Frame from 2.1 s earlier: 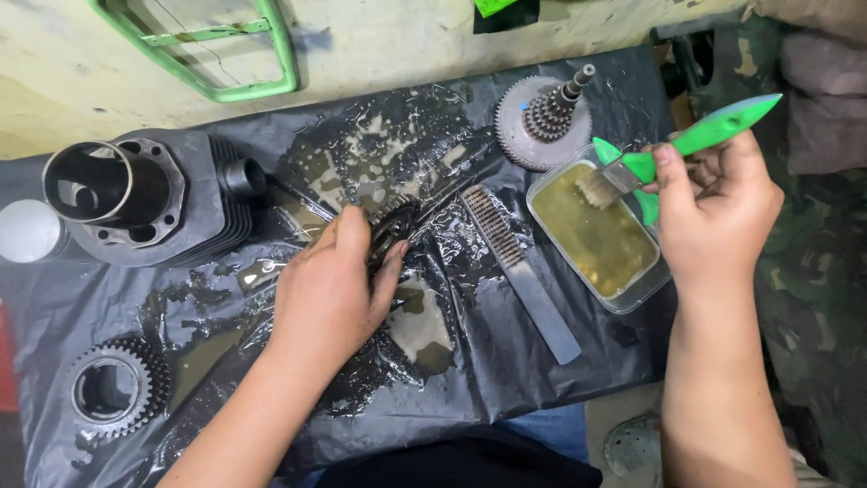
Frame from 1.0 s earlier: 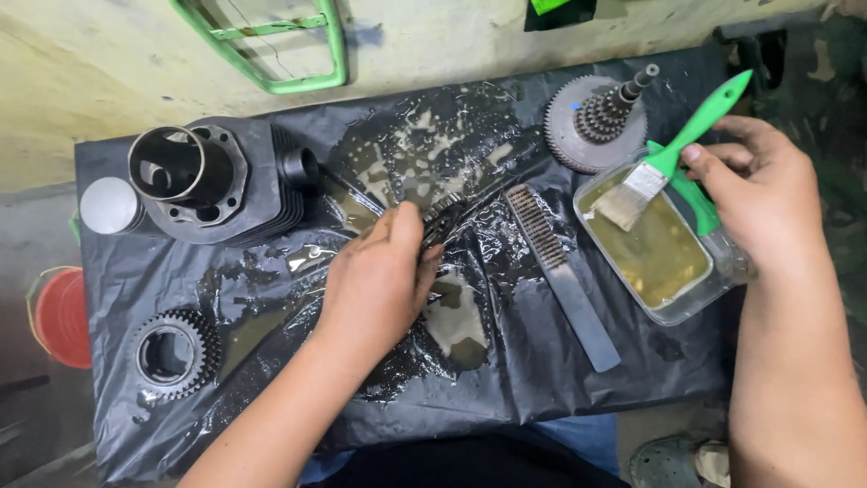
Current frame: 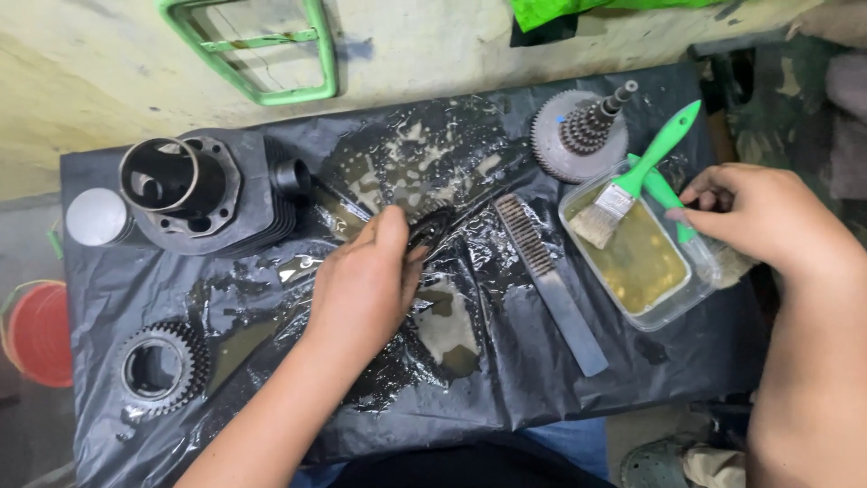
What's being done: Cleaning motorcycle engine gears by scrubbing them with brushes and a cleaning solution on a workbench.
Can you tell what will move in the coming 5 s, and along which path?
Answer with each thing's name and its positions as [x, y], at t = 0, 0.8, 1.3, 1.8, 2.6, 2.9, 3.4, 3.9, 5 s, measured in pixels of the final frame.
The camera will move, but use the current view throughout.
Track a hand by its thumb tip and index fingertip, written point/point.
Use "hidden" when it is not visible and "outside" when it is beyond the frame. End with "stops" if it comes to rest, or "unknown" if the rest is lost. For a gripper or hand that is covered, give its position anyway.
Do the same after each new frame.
wide green-handled paintbrush: [681, 222] [808, 220] [709, 234] [732, 250] [546, 242] [491, 246] [481, 255] [483, 254] [543, 228]
dark flat ring gear: [423, 236] [419, 227] [419, 230] [415, 228] [405, 230] [403, 231] [404, 236] [406, 237] [396, 229]
left hand: [416, 252]/[398, 239] [413, 251]/[393, 240] [414, 249]/[390, 241] [403, 245]/[390, 239] [396, 290]/[390, 203] [383, 285]/[380, 179] [380, 290]/[386, 182] [384, 294]/[395, 182] [391, 276]/[373, 173]
right hand: [676, 214]/[689, 205] [834, 213]/[821, 199] [697, 242]/[710, 228] [700, 243]/[711, 234] [527, 248]/[528, 233] [465, 257]/[467, 241] [459, 256]/[455, 247] [462, 251]/[461, 247] [516, 228]/[525, 212]

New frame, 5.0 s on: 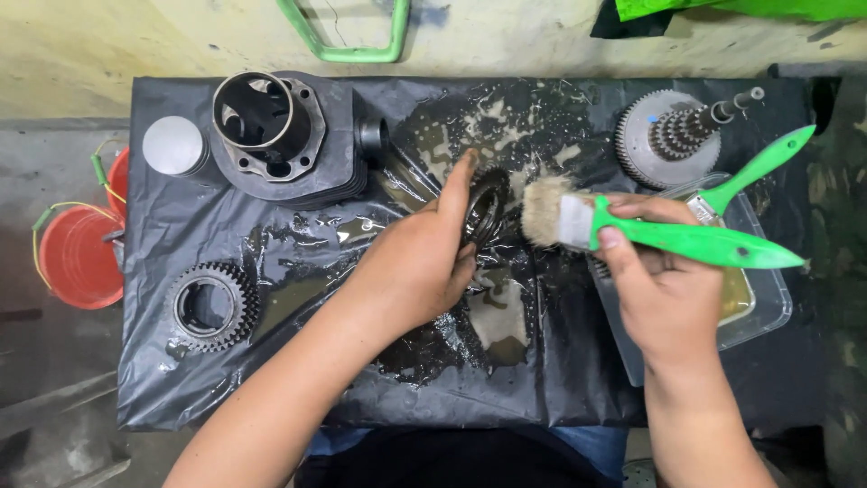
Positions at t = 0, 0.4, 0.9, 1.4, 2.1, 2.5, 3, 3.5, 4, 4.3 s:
wide green-handled paintbrush: [648, 235] [588, 240] [602, 226] [612, 217] [618, 183] [614, 197] [665, 183] [661, 216] [651, 226] [649, 228]
dark flat ring gear: [482, 211] [485, 206] [496, 223] [502, 230] [506, 236] [506, 236] [502, 227] [475, 216] [469, 232] [469, 242]
left hand: [469, 258]/[468, 150] [476, 259]/[467, 152] [483, 266]/[496, 161] [473, 268]/[506, 164] [467, 276]/[512, 171] [469, 274]/[515, 169] [481, 262]/[502, 163] [458, 229]/[461, 159] [437, 258]/[460, 198] [456, 261]/[448, 236]
right hand: [610, 230]/[625, 215] [558, 252]/[566, 227] [566, 236]/[577, 213] [583, 221]/[585, 213] [599, 184]/[597, 182] [591, 200]/[593, 192] [638, 183]/[643, 175] [633, 203]/[645, 196] [630, 218]/[639, 208] [630, 220]/[643, 211]

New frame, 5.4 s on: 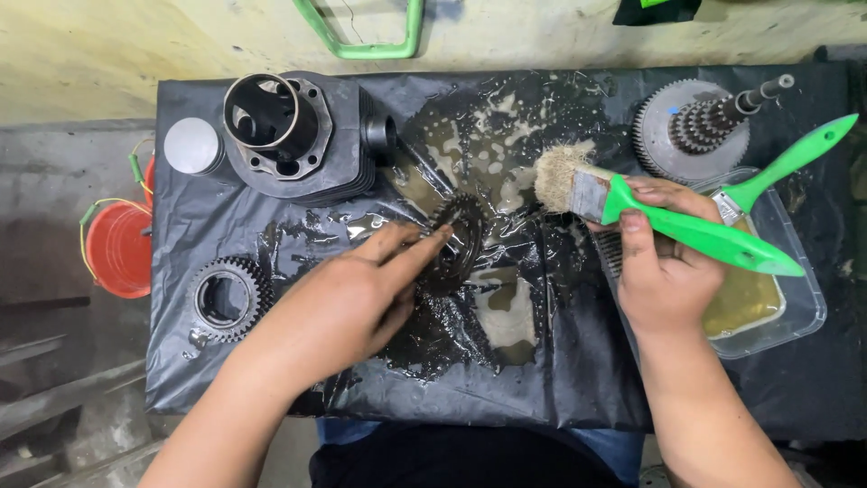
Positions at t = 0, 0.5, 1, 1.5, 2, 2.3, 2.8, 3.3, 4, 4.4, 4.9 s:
wide green-handled paintbrush: [654, 217] [668, 213] [657, 212] [641, 227] [522, 268] [517, 255] [558, 226] [561, 232] [689, 240] [704, 260] [700, 259]
dark flat ring gear: [454, 244] [483, 222] [448, 204] [447, 218] [450, 214] [443, 211] [439, 216] [445, 217] [448, 222] [445, 233] [427, 243]
left hand: [403, 302]/[449, 227] [486, 242]/[483, 222] [416, 200]/[439, 159] [403, 247]/[442, 168] [411, 242]/[439, 177] [410, 242]/[429, 181] [409, 243]/[429, 181] [412, 247]/[425, 183] [426, 217]/[432, 208] [428, 240]/[418, 235] [406, 250]/[406, 233]
right hand: [635, 210]/[652, 201] [647, 206]/[661, 195] [637, 206]/[651, 195] [623, 222]/[643, 217] [511, 284]/[511, 273] [501, 262]/[504, 256] [544, 225]/[549, 221] [546, 230]/[547, 226] [673, 242]/[695, 234] [702, 263]/[708, 248] [697, 262]/[705, 247]

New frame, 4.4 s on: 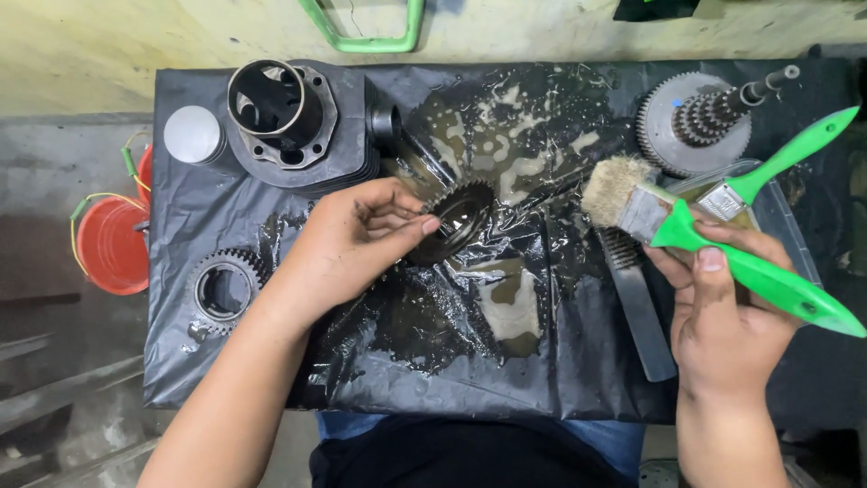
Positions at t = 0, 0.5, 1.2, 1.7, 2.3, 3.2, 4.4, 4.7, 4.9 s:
wide green-handled paintbrush: [709, 249] [705, 248] [682, 254] [681, 265] [620, 282] [593, 260] [582, 264] [536, 292] [541, 278]
dark flat ring gear: [451, 224] [433, 233] [419, 248] [435, 230] [469, 232] [458, 238] [454, 236] [450, 236] [445, 235]
left hand: [434, 231]/[424, 226] [413, 240]/[412, 224] [399, 260]/[386, 255] [417, 240]/[398, 237] [453, 245]/[438, 240] [457, 258]/[450, 232] [427, 255]/[414, 240] stops
right hand: [707, 252]/[713, 237] [702, 251]/[710, 237] [678, 260]/[679, 243] [674, 268]/[676, 249] [603, 283]/[610, 278] [582, 263]/[584, 258] [564, 266]/[563, 261] [528, 310]/[521, 297] [530, 288]/[523, 279]

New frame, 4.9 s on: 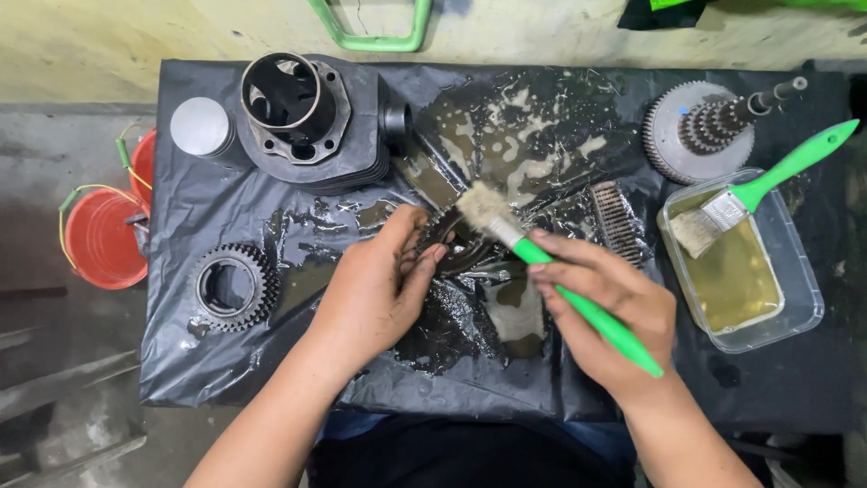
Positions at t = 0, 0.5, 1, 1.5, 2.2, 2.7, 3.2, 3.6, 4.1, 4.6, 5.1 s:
wide green-handled paintbrush: [554, 278] [614, 253] [632, 270] [650, 251] [590, 289] [616, 285] [614, 266] [582, 318] [641, 255] [553, 319] [715, 218]
dark flat ring gear: [457, 233] [461, 232] [468, 235] [468, 236] [461, 214] [455, 208] [440, 198] [449, 203] [442, 204] [444, 200] [442, 224]
left hand: [439, 256]/[429, 235] [439, 254]/[424, 242] [437, 247]/[426, 236] [438, 247]/[423, 237] [428, 240]/[411, 229] [421, 238]/[407, 226] [402, 231]/[387, 225] [412, 232]/[395, 227] [403, 231]/[384, 223] [406, 225]/[387, 220] [401, 240]/[386, 228]
right hand: [542, 288]/[536, 279] [597, 250]/[598, 247] [619, 273]/[625, 266] [635, 250]/[640, 244] [571, 295]/[571, 283] [600, 289]/[606, 279] [596, 272]/[600, 264] [563, 329]/[563, 313] [620, 256]/[624, 248] [545, 325]/[540, 314] [749, 220]/[731, 205]

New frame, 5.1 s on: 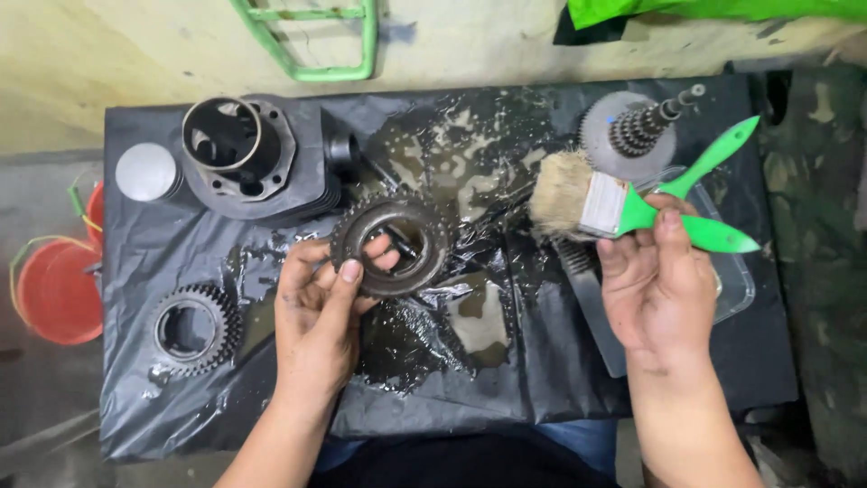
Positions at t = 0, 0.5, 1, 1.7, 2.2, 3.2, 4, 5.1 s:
wide green-handled paintbrush: [643, 216] [667, 217] [637, 229] [624, 246] [640, 226] [564, 268] [565, 259] [538, 286]
dark flat ring gear: [392, 245] [418, 267] [430, 278] [432, 293] [378, 258] [416, 254] [412, 240] [405, 242]
left hand: [353, 265]/[337, 255] [377, 288]/[363, 277] [392, 297]/[383, 282] [406, 319]/[422, 293] [350, 272]/[341, 260] [393, 267]/[383, 260] [376, 240]/[369, 238] [361, 247]/[357, 235]
right hand: [670, 215]/[656, 202] [717, 199]/[666, 223] [682, 203]/[647, 217] [622, 214]/[631, 229] [639, 208]/[630, 209] [565, 266]/[556, 249] [564, 258]/[552, 249] [547, 290]/[532, 274]

